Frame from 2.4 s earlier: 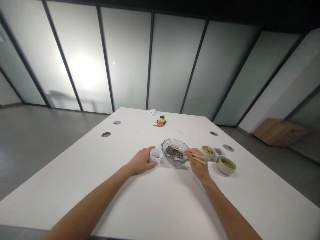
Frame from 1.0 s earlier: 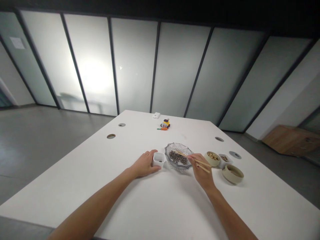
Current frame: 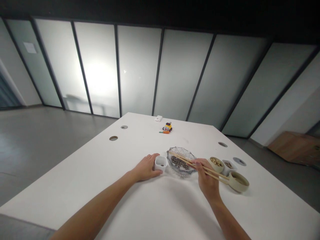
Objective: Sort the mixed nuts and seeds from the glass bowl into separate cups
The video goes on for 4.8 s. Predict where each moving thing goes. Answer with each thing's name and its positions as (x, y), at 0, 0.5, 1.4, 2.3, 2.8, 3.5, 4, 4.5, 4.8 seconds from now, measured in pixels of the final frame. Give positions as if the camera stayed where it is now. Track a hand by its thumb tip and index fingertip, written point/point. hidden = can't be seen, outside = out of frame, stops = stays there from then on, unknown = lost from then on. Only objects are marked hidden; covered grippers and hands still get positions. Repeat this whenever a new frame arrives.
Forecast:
right hand: (196, 161)/(190, 164) (191, 163)/(189, 165) (188, 163)/(186, 164) (190, 162)/(187, 165) (190, 163)/(186, 163) (194, 160)/(190, 162) (193, 162)/(189, 164) (189, 163)/(186, 165) (190, 163)/(186, 164)

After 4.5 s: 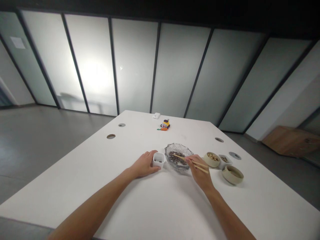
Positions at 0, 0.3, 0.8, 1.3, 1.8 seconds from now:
right hand: (186, 159)/(183, 160) (187, 159)/(184, 160) (189, 157)/(185, 159) (188, 158)/(184, 159) (194, 155)/(189, 158)

